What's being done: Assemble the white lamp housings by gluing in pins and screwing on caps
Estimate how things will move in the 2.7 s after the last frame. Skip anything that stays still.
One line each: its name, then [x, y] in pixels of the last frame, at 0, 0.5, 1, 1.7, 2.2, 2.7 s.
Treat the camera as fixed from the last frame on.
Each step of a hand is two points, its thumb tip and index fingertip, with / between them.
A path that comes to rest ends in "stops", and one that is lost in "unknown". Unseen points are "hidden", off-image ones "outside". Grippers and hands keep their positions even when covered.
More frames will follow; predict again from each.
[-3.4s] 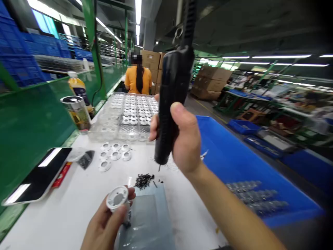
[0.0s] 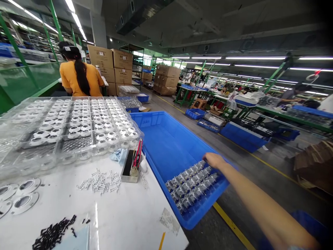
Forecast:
white glue bottle: [143, 165] [143, 165] [148, 164] [152, 225] outside [134, 245]
right hand: [202, 162]/[203, 159] [198, 154]/[199, 152] [141, 170]/[145, 153] [103, 239]/[106, 231] outside outside/[70, 247]

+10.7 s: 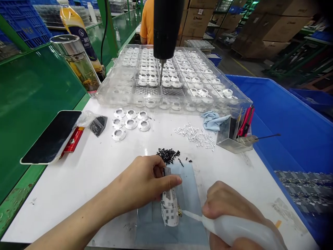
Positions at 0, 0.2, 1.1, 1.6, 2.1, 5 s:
white glue bottle: [242, 233] hidden hidden [245, 230] [241, 228] outside

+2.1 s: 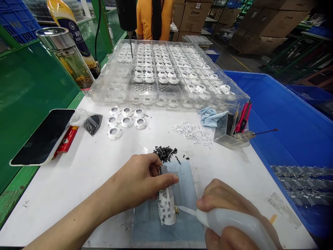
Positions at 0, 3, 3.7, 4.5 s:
white glue bottle: [237, 226] outside [266, 141] [273, 141]
small bunch of white pins: hidden hidden [220, 145] [203, 172]
right hand: [224, 222]/[203, 208] [327, 185]/outside [228, 155]/[222, 145] [259, 149]/[262, 143]

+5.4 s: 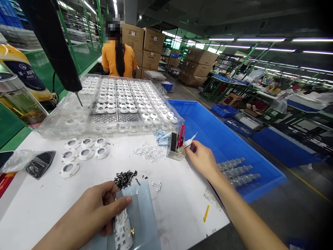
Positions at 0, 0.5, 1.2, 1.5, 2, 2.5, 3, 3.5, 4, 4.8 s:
thin metal rod tool: [189, 145] [190, 144] [171, 173] [165, 174] [175, 169] [185, 144] [176, 175] [172, 176] [201, 147] [180, 148]
right hand: [186, 146]/[188, 146] [189, 142]/[188, 146] [175, 171]/[174, 172] [168, 171]/[167, 174] [180, 165]/[178, 164] [186, 143]/[187, 146] [183, 169]/[180, 171] [175, 173]/[174, 176] [201, 150]/[199, 146] [154, 195]/[155, 189]

